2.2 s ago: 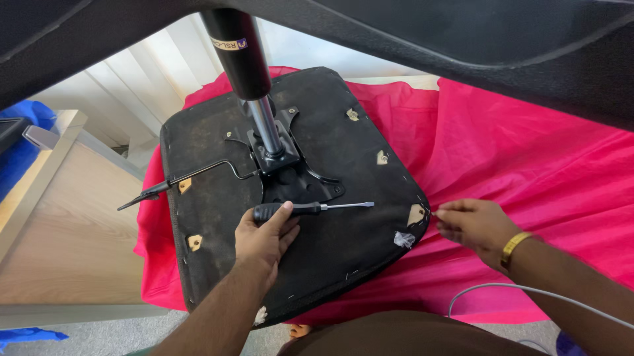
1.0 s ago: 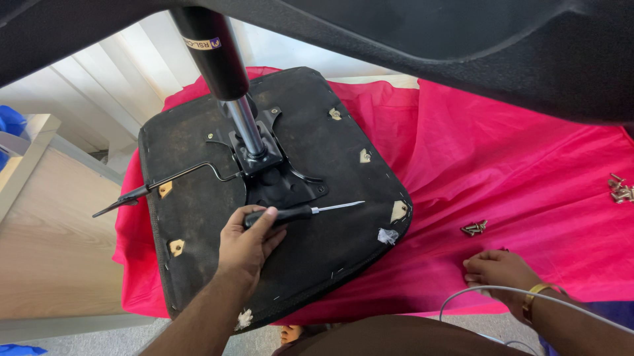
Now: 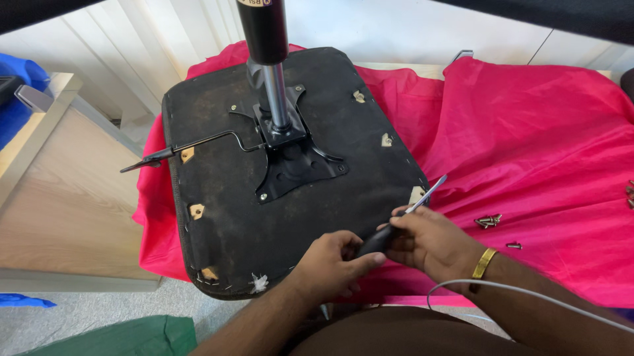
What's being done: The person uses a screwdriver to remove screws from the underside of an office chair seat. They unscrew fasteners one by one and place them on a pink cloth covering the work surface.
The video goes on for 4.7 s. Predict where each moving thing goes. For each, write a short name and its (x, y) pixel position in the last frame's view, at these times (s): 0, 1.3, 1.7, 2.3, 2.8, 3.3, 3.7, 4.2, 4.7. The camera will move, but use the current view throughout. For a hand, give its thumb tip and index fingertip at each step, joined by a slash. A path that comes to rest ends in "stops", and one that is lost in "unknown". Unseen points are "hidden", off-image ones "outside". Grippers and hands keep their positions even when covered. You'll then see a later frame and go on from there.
black-handled screwdriver: (394, 227) (429, 199) (430, 197) (404, 203) (401, 216) (390, 215) (381, 202) (377, 199) (381, 216)
black office chair seat with gas lift and base: (289, 168) (276, 172) (280, 170) (254, 166) (260, 163) (246, 165) (233, 169) (231, 167) (246, 171)
left hand: (381, 258)/(365, 258) (266, 254)/(300, 287) (283, 254)/(301, 269) (223, 253)/(238, 260) (216, 248)/(230, 258) (196, 247)/(210, 255) (180, 253)/(195, 260) (161, 246)/(190, 266) (170, 243)/(170, 259)
right hand: (398, 218)/(396, 215) (402, 195)/(413, 193) (407, 195)/(415, 191) (381, 205)/(391, 195) (381, 221)/(384, 211) (367, 222)/(372, 213) (356, 193)/(362, 200) (347, 193)/(355, 193) (350, 218)/(352, 217)

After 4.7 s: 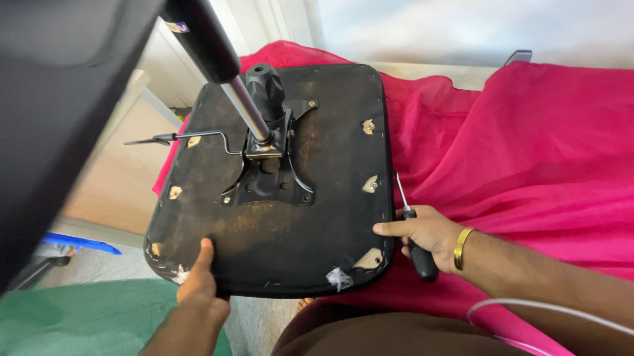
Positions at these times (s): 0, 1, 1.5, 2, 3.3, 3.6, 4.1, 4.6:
black-handled screwdriver: (413, 227) (448, 238) (462, 271) (462, 277) (521, 267) (491, 267) (493, 271) (482, 273)
black office chair seat with gas lift and base: (271, 176) (307, 180) (336, 174) stops
left hand: (206, 240)/(208, 253) (216, 223)/(227, 233) (239, 191)/(238, 204) (243, 190)/(233, 206) (395, 276)/(381, 222) (405, 292)/(416, 249) (400, 289)/(419, 251) (397, 287)/(419, 251)
right hand: (378, 228)/(382, 227) (411, 212)/(412, 215) (420, 238)/(424, 243) (420, 247)/(428, 250) (512, 302)/(494, 239) (532, 305)/(506, 250) (516, 300)/(500, 267) (501, 301)/(488, 270)

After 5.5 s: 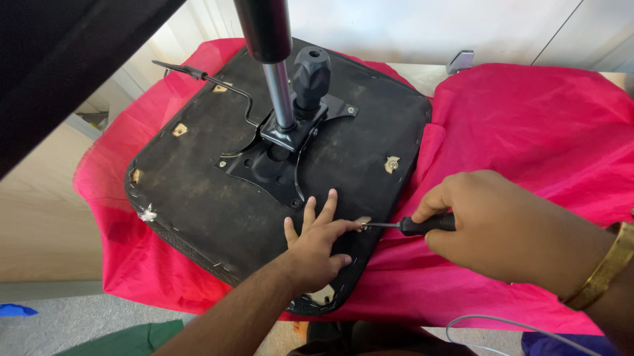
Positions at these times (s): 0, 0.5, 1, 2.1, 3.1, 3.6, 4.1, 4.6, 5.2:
black-handled screwdriver: (413, 225) (417, 225) (420, 229) (414, 226) (391, 220) (398, 181) (400, 185) (400, 194) (400, 182)
left hand: (346, 266)/(361, 234) (347, 265)/(347, 211) (348, 266)/(347, 211) (348, 266)/(347, 212) (376, 252)/(385, 218) (370, 224)/(376, 219) (372, 227)/(375, 216) (370, 228)/(373, 218) (372, 229)/(366, 220)
right hand: (430, 236)/(416, 219) (428, 233)/(423, 221) (435, 239)/(434, 226) (431, 232)/(432, 222) (409, 224)/(398, 224) (377, 192)/(395, 173) (378, 186)/(391, 152) (397, 169)/(438, 144) (395, 196)/(410, 161)

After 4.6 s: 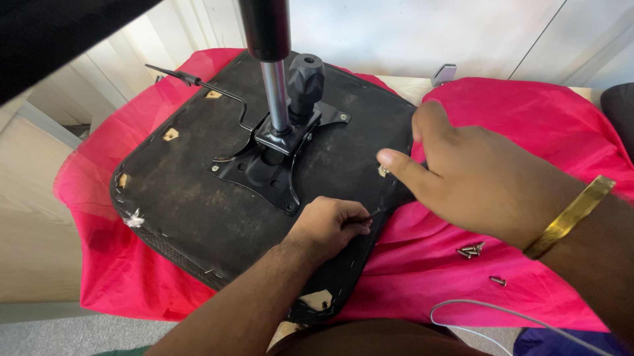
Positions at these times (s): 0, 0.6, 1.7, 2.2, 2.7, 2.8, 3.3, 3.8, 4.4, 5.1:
black-handled screwdriver: (398, 193) (400, 179) (395, 183) (395, 179) (376, 185) (388, 177) (395, 183) (390, 181) (391, 179) (392, 194)
left hand: (366, 230)/(368, 221) (368, 232)/(362, 223) (365, 226)/(363, 220) (364, 228)/(362, 221) stops
right hand: (396, 167)/(434, 143) (396, 193)/(409, 158) (393, 189)/(388, 156) (382, 191)/(385, 148) (369, 196)/(371, 162) (372, 184)/(382, 150) (387, 198)/(381, 151) (377, 202)/(379, 138) (396, 194)/(390, 158) (387, 208)/(378, 190)

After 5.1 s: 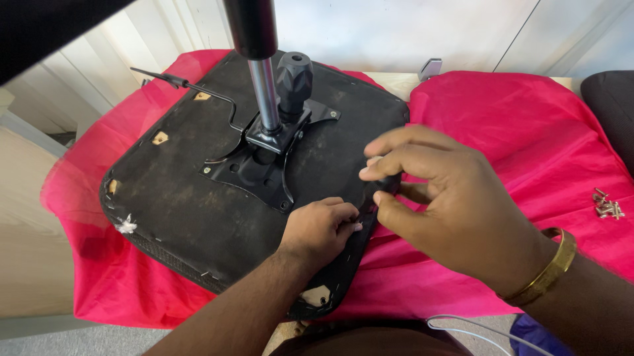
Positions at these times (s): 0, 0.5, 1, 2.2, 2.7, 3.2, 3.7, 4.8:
black-handled screwdriver: (381, 186) (375, 184) (382, 180) (395, 171) (392, 174) (399, 172) (394, 174) (388, 174)
right hand: (377, 200)/(368, 183) (372, 198)/(368, 169) (376, 187)/(384, 172) (396, 182)/(399, 156) (391, 188)/(392, 156) (408, 178)/(402, 151) (392, 184)/(396, 167) (386, 187)/(386, 158)

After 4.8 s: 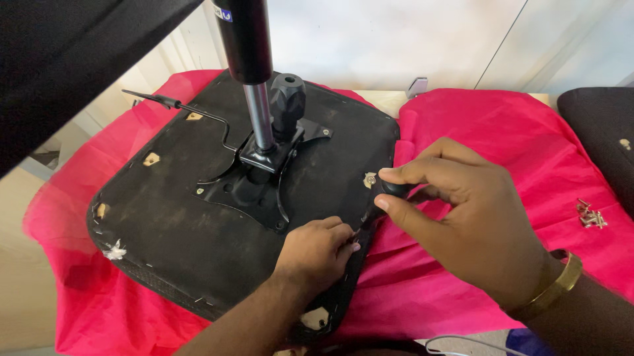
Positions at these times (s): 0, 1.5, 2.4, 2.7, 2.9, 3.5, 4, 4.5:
right hand: (385, 207)/(383, 178) (392, 210)/(394, 185) (391, 206)/(391, 181) (388, 192)/(384, 169) (387, 200)/(382, 174) (394, 198)/(397, 170) (390, 200)/(389, 172) (392, 207)/(384, 182)

